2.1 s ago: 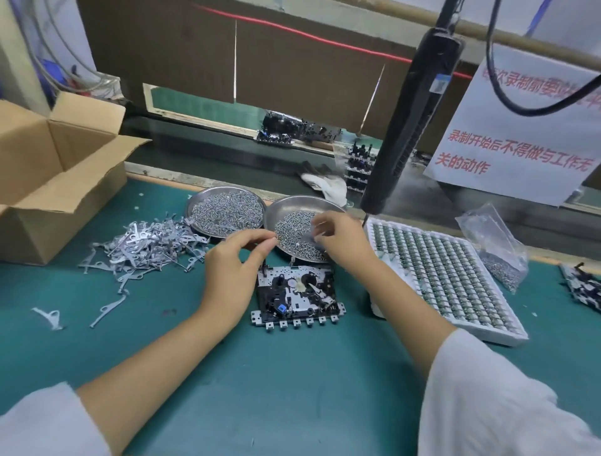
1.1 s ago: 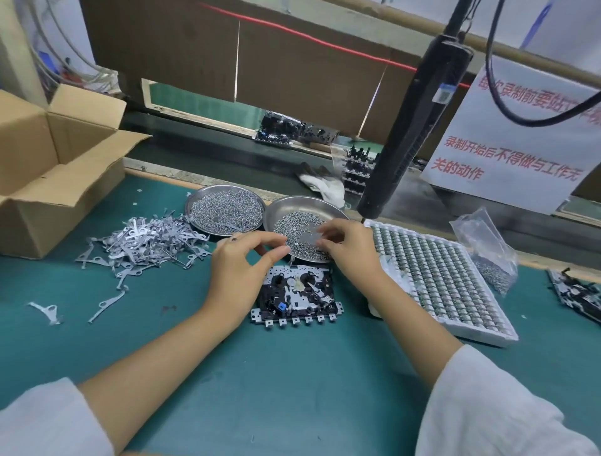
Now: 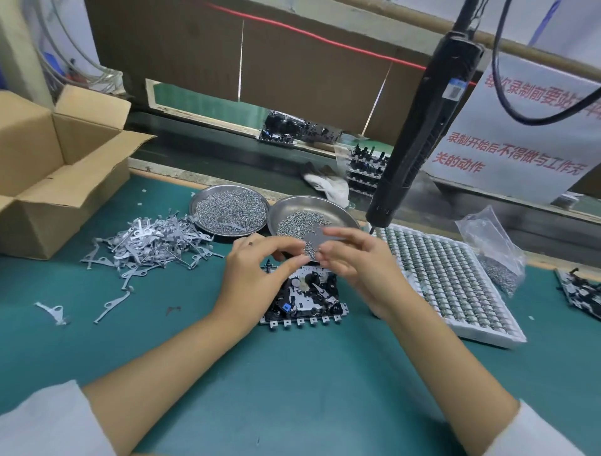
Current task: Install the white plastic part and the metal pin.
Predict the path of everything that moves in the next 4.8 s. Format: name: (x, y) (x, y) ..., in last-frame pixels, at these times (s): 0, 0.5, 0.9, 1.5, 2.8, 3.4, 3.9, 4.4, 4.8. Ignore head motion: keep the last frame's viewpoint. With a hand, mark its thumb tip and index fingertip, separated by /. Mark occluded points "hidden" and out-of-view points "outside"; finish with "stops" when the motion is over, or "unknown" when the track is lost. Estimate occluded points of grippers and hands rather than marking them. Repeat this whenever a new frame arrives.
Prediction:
left hand: (310, 259)/(307, 245) (319, 267)/(315, 250) (320, 267)/(315, 254) (306, 248)/(310, 242) (305, 255)/(307, 248) (309, 259)/(310, 249) (324, 271)/(318, 247) (324, 266)/(317, 244) (322, 266)/(318, 248)
right hand: (320, 250)/(321, 232) (319, 264)/(323, 253) (317, 264)/(325, 254) (329, 245)/(321, 240) (322, 255)/(320, 246) (328, 240)/(321, 233) (318, 262)/(317, 257) (318, 260)/(318, 258) (319, 268)/(317, 258)

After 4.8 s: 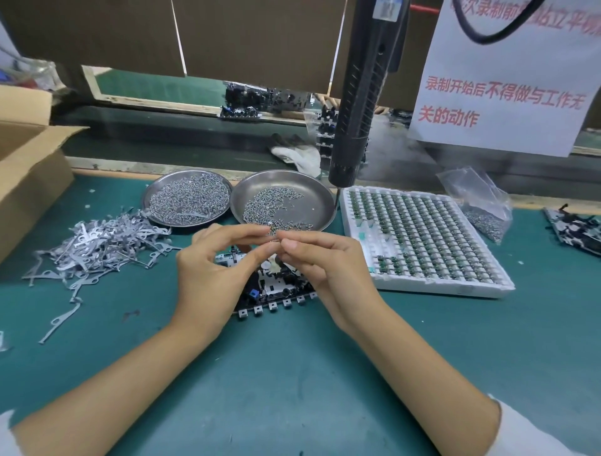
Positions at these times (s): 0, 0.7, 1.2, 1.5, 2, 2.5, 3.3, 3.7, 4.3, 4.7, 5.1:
small green and silver component: hidden hidden hidden hidden hidden hidden (301, 253) (300, 255) (293, 252) (289, 265) (273, 285)
left hand: (281, 243)/(273, 225) (263, 232)/(267, 223) (260, 230)/(260, 223) (263, 233)/(265, 225) (269, 240)/(269, 228) (271, 240)/(270, 228) (295, 259)/(298, 241) (299, 262)/(301, 247) (297, 258)/(299, 243) (290, 264)/(286, 234) (242, 244)/(254, 244)
right hand: (281, 246)/(277, 236) (403, 234)/(384, 226) (414, 247)/(385, 225) (422, 245)/(382, 215) (424, 254)/(389, 219) (424, 251)/(393, 221) (306, 266)/(305, 246) (304, 264)/(300, 241) (299, 258)/(292, 240) (291, 269)/(286, 253) (280, 290)/(274, 283)

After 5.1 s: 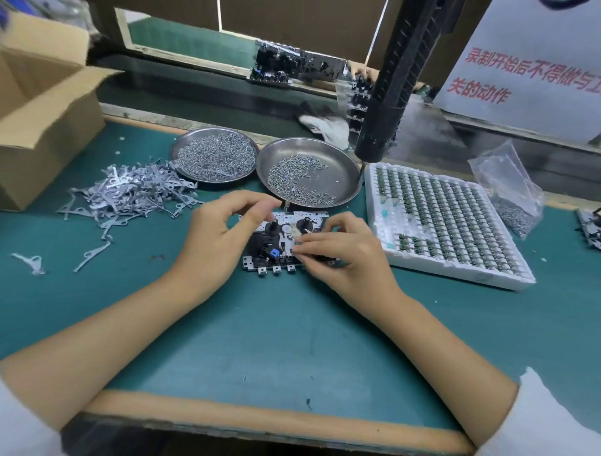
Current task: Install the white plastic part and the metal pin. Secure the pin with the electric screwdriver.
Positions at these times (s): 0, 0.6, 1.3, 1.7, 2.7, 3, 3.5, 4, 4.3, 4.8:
black electric screwdriver: (401, 55) (401, 55) (401, 55) (406, 37) (365, 103) (364, 103) (366, 104) (372, 107) (382, 76) (423, 26)
black and silver circuit board: (287, 243) (293, 242) (299, 238) (298, 238) (288, 241) (288, 241) (288, 241) (291, 240) (294, 241) (287, 242)
left hand: (269, 202)/(280, 204) (297, 260)/(301, 236) (303, 259)/(306, 245) (303, 259)/(307, 244) (299, 261)/(301, 246) (299, 260)/(301, 243) (298, 261)/(300, 245) (299, 259)/(305, 242) (302, 260)/(305, 241) (259, 201)/(270, 195)
right hand: (300, 253)/(295, 246) (297, 257)/(292, 243) (382, 124)/(435, 82) (353, 78)/(394, 50) (308, 139)/(338, 124) (308, 143)/(338, 127) (308, 145)/(340, 129) (318, 144)/(348, 125) (336, 144)/(382, 106) (255, 272)/(264, 238)

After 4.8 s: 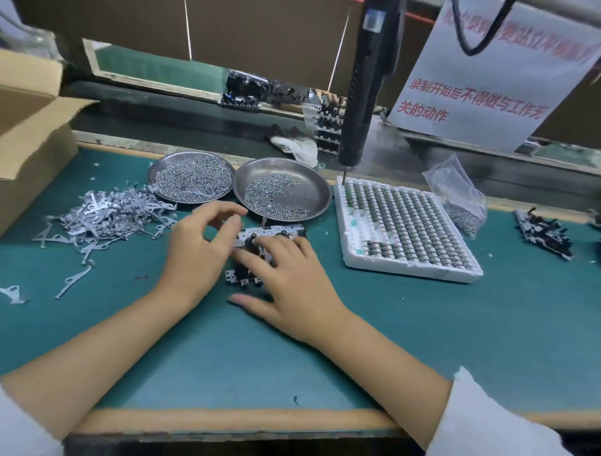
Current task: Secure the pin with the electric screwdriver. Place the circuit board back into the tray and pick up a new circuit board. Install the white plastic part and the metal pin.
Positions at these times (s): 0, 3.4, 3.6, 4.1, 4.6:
black and silver circuit board: (267, 254) (353, 150) stops
black and silver circuit board: hidden (299, 90) (269, 142) (261, 257) (261, 248)
left hand: (238, 218)/(249, 212) (282, 105)/(288, 97) (216, 173)/(253, 154) (241, 261)/(237, 247) (198, 195)/(181, 180)
right hand: (238, 285)/(244, 252) (298, 229)/(316, 176) (310, 224)/(322, 180) (265, 281)/(262, 258) (269, 270)/(264, 246)

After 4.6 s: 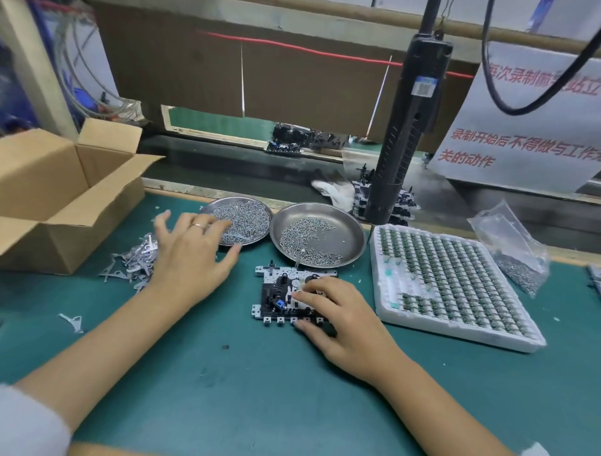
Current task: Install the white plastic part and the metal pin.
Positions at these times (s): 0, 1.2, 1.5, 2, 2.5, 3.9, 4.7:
left hand: (237, 240)/(224, 225) (235, 213)/(235, 216) (307, 272)/(311, 268) (313, 286)/(311, 280) (297, 291)/(295, 297) (308, 302)/(296, 300) (331, 244)/(330, 244)
right hand: (298, 319)/(295, 293) (304, 306)/(296, 295) (314, 283)/(309, 265) (313, 285)/(304, 273) (312, 288)/(304, 276) (315, 294)/(312, 299) (317, 292)/(312, 289)

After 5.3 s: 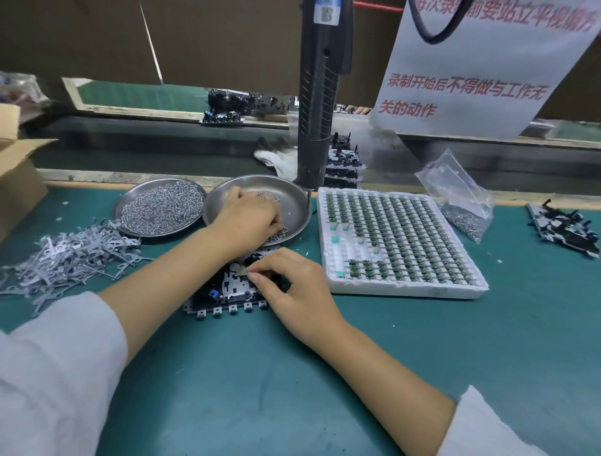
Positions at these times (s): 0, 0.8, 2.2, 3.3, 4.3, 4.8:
black and silver circuit board: (232, 286) (244, 284) stops
left hand: (284, 215)/(278, 222) (254, 259)/(261, 258) (242, 245)/(228, 207) (240, 243)/(241, 231) (255, 260)/(259, 243) (257, 263)/(261, 249)
right hand: (254, 273)/(248, 270) (256, 256)/(249, 241) (246, 234)/(228, 238) (382, 248)/(363, 241) (273, 261)/(267, 241) (265, 263)/(262, 247)

